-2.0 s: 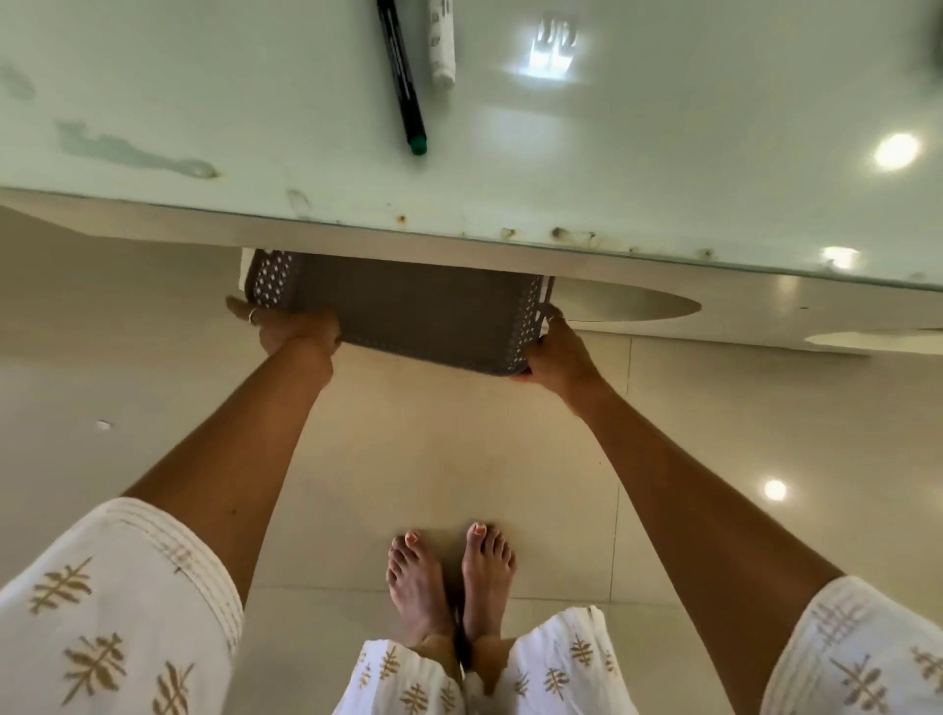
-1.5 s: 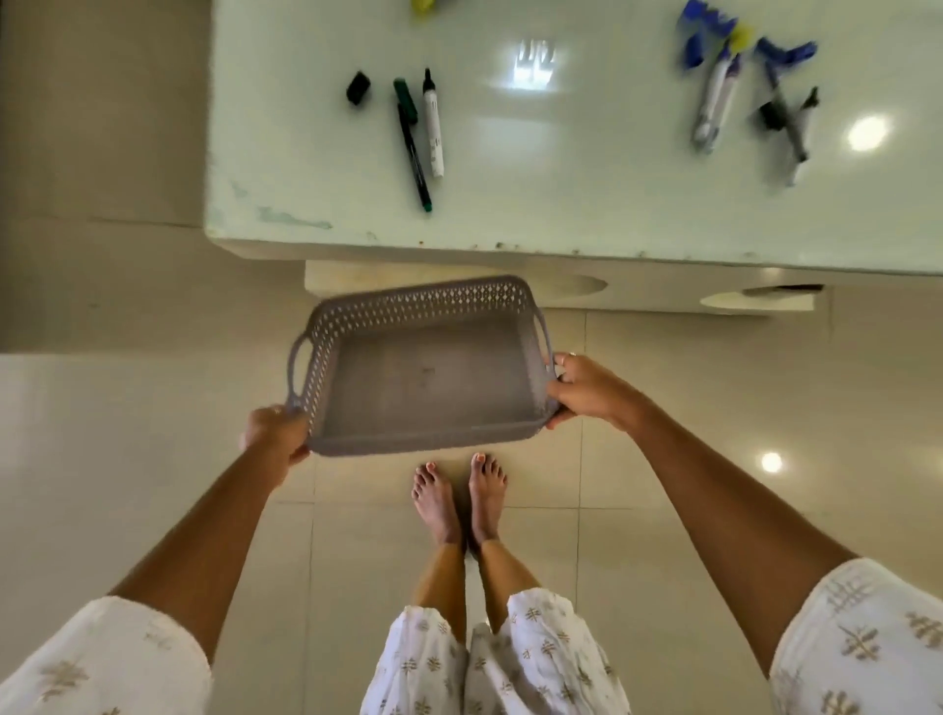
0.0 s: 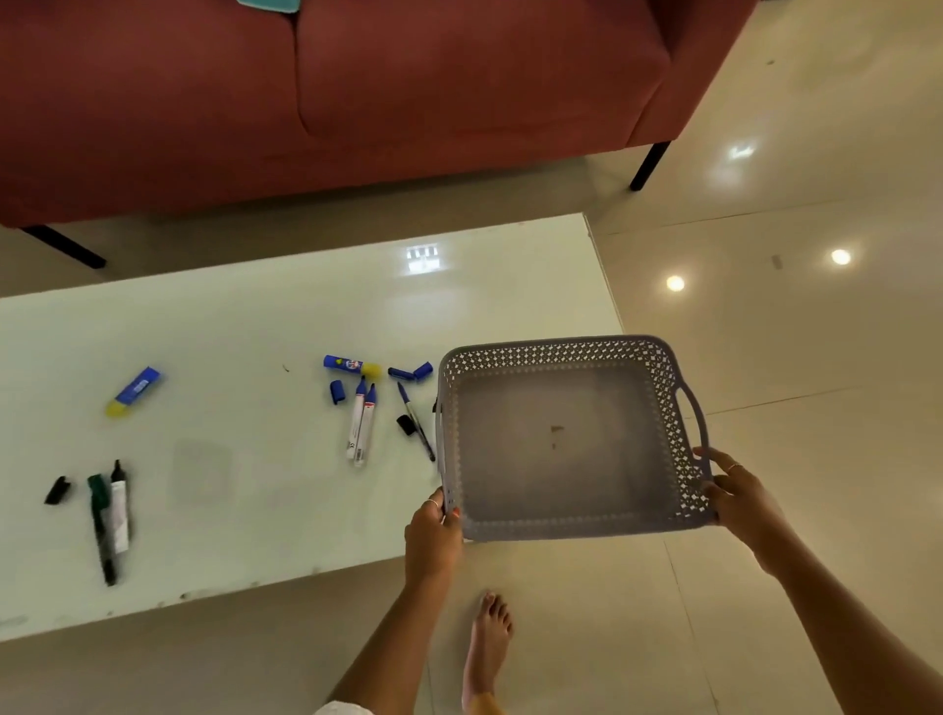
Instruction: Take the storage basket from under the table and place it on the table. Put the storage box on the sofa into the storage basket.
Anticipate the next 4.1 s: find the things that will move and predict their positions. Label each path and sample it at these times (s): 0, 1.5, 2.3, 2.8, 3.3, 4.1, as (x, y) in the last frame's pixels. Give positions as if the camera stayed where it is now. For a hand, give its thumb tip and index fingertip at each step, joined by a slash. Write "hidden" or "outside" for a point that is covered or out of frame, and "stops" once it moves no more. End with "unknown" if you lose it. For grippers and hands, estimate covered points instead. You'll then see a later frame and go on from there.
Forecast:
gray perforated plastic basket: (567, 435) (510, 391) (516, 366) stops
left hand: (454, 508)/(448, 489) (423, 463)/(410, 440) (420, 498)/(385, 445) (361, 457)/(346, 346) (700, 231)/outside outside
right hand: (704, 485)/(693, 454) (642, 418)/(638, 393) (594, 473)/(614, 434) (558, 440)/(540, 374) (882, 245)/(847, 161) outside

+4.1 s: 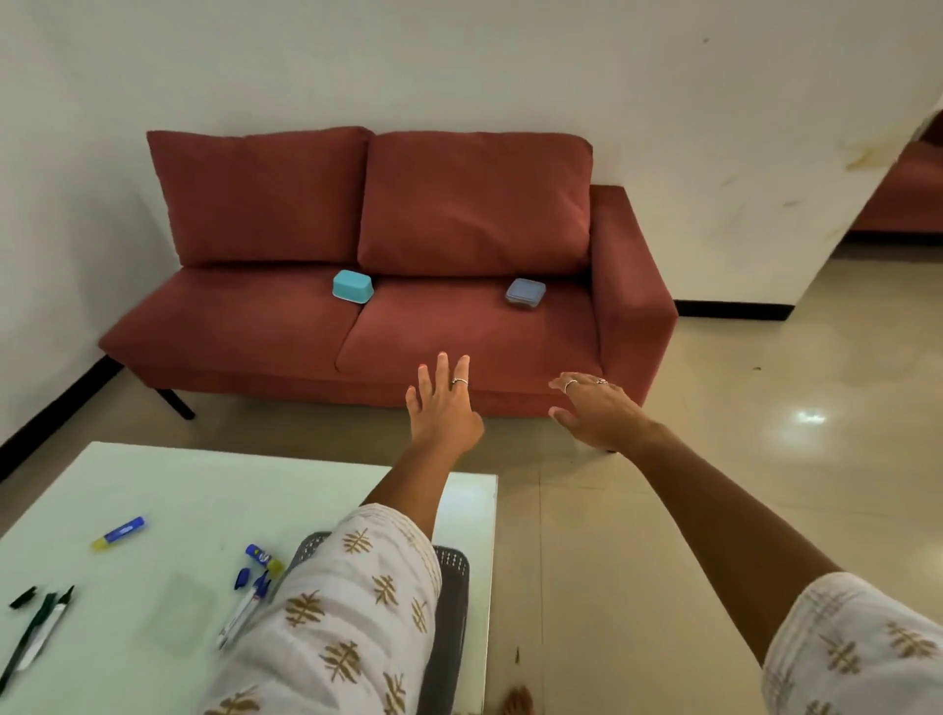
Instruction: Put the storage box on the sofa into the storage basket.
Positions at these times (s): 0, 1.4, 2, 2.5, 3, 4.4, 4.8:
square blue-gray storage box: (525, 292) (525, 292) (524, 289) (524, 307) (508, 313) (425, 530) (409, 615)
left hand: (466, 412)/(461, 352) (513, 259)/(494, 238) (493, 271)/(467, 258) (479, 288)/(452, 284) (469, 301)/(444, 304) (487, 572)/(460, 628) (474, 640)/(459, 714)
right hand: (552, 408)/(552, 379) (551, 259)/(548, 258) (533, 266)/(534, 268) (532, 281)/(532, 284) (519, 289)/(518, 292) (407, 493)/(400, 501) (383, 589)/(378, 596)

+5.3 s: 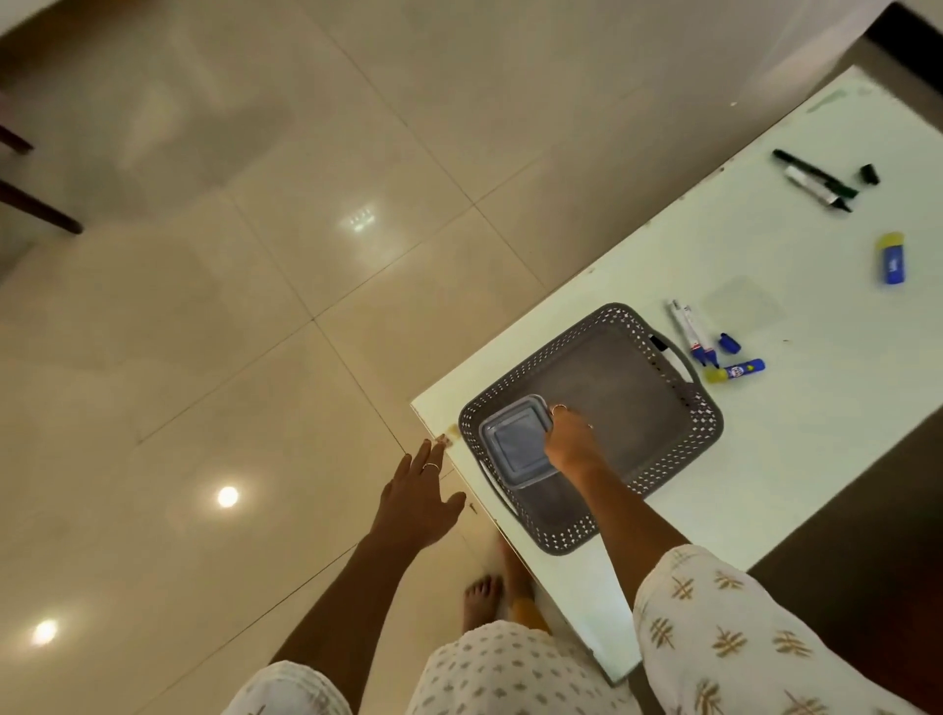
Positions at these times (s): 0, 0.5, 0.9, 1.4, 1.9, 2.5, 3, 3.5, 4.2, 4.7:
left hand: (462, 489)/(436, 436) (444, 489)/(418, 440) (443, 511)/(422, 455) (526, 581)/(518, 494) outside outside outside outside outside outside
right hand: (556, 429)/(552, 422) (548, 434)/(540, 395) (549, 450)/(539, 402) (689, 577)/(679, 525) outside outside outside outside outside outside

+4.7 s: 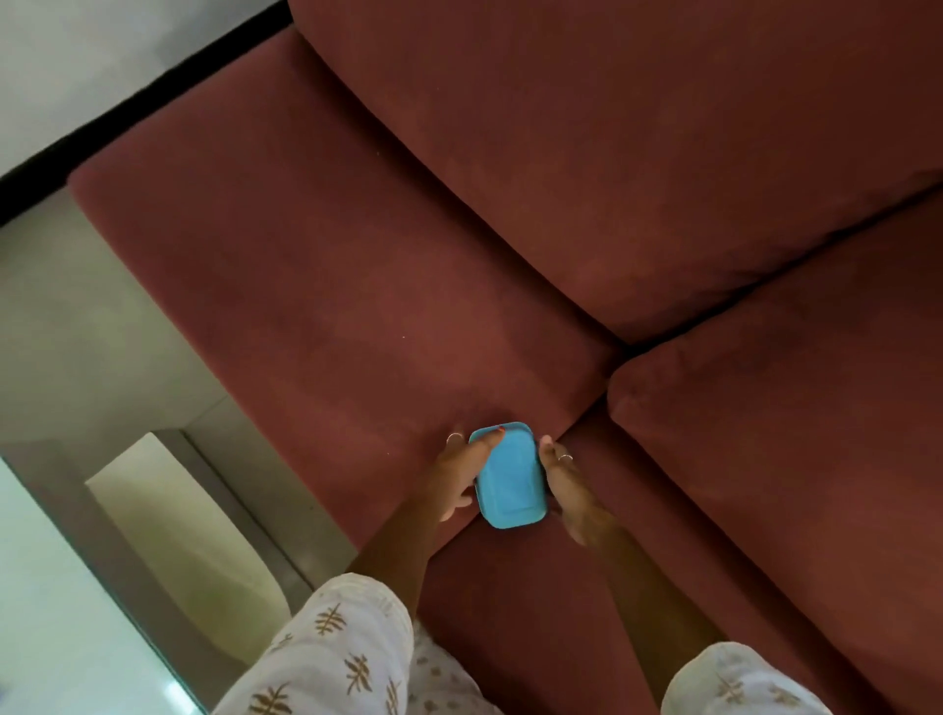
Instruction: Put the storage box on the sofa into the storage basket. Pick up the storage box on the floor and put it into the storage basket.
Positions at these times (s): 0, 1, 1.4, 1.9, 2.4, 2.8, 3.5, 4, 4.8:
teal storage box with white lid: (508, 475) outside outside outside outside outside stops
left hand: (502, 428)/(478, 436) outside outside outside outside outside outside outside outside
right hand: (542, 435)/(533, 440) outside/(486, 646) outside outside outside outside outside outside outside

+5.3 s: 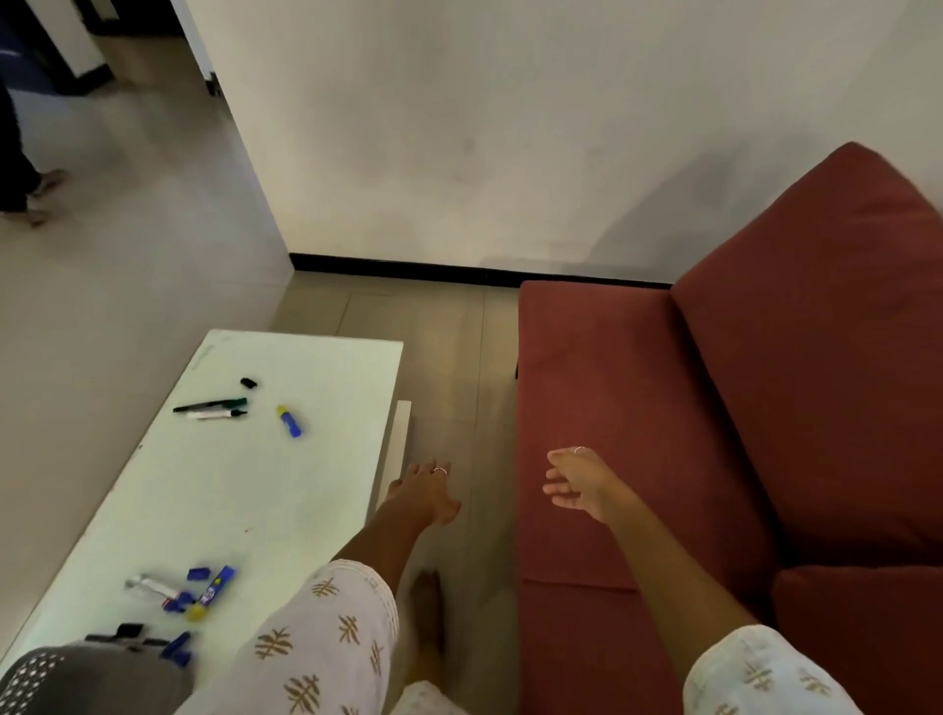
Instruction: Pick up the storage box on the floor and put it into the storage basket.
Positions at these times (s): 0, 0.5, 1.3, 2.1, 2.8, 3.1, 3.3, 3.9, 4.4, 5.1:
small pink storage box: hidden (582, 303) (582, 303) (582, 303) (582, 303) (582, 303) (584, 302) (591, 244) (523, 253) (293, 239)
left hand: (460, 500)/(447, 456) (413, 310)/(402, 287) (456, 188)/(453, 174) (548, 178)/(549, 178) (557, 261)/(562, 260) (545, 284)/(549, 284) (535, 285)/(538, 285) (570, 212)/(574, 218) (546, 189)/(541, 181) (362, 210)/(366, 208)
right hand: (550, 459)/(547, 460) (496, 298)/(495, 308) (510, 197)/(509, 208) (575, 205)/(575, 218) (569, 275)/(574, 281) (575, 287)/(580, 296) (571, 294)/(576, 300) (591, 238)/(609, 250) (517, 242)/(520, 253) (282, 221)/(279, 238)

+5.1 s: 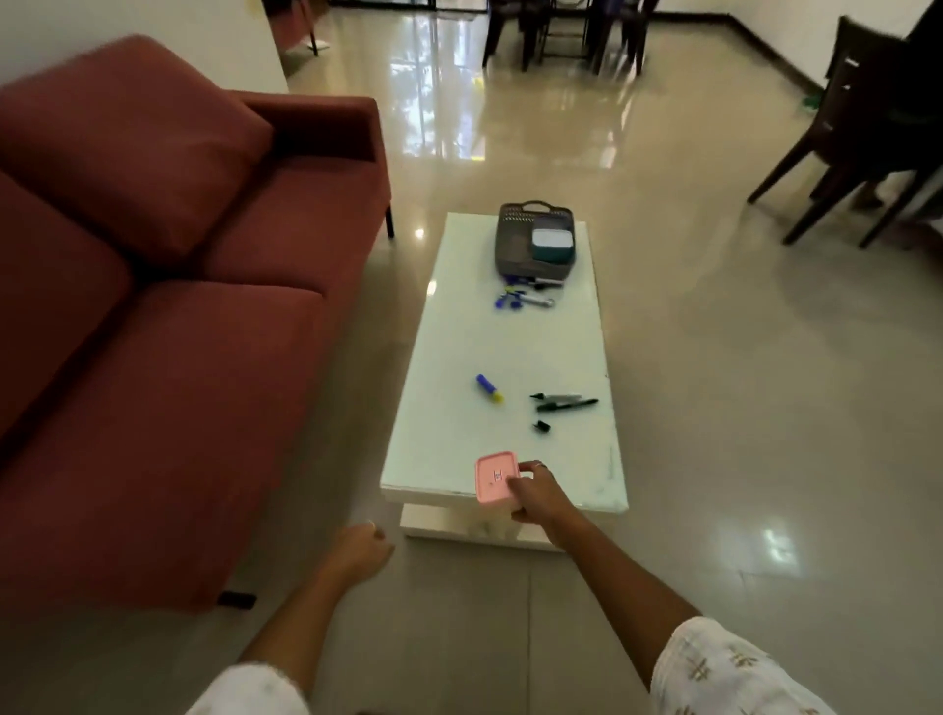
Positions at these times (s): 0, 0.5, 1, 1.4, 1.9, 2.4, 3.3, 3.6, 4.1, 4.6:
small pink storage box: (497, 478) (713, 466) (741, 354) (748, 300) (708, 232) (626, 191) (558, 242) (552, 244) (561, 234) (579, 230)
left hand: (387, 539)/(383, 557) (621, 500)/(599, 491) (690, 365)/(661, 353) (705, 309)/(676, 301) (678, 266)/(649, 266) (617, 215)/(593, 221) (562, 243)/(550, 259) (566, 255)/(554, 271) (584, 245)/(572, 261) (650, 250)/(633, 266)
right hand: (511, 480)/(514, 470) (730, 470)/(724, 458) (754, 354)/(745, 350) (758, 301)/(749, 301) (717, 235)/(706, 234) (630, 192)/(629, 197) (565, 253)/(546, 255) (555, 255)/(546, 260) (571, 247)/(561, 252) (636, 237)/(625, 245)

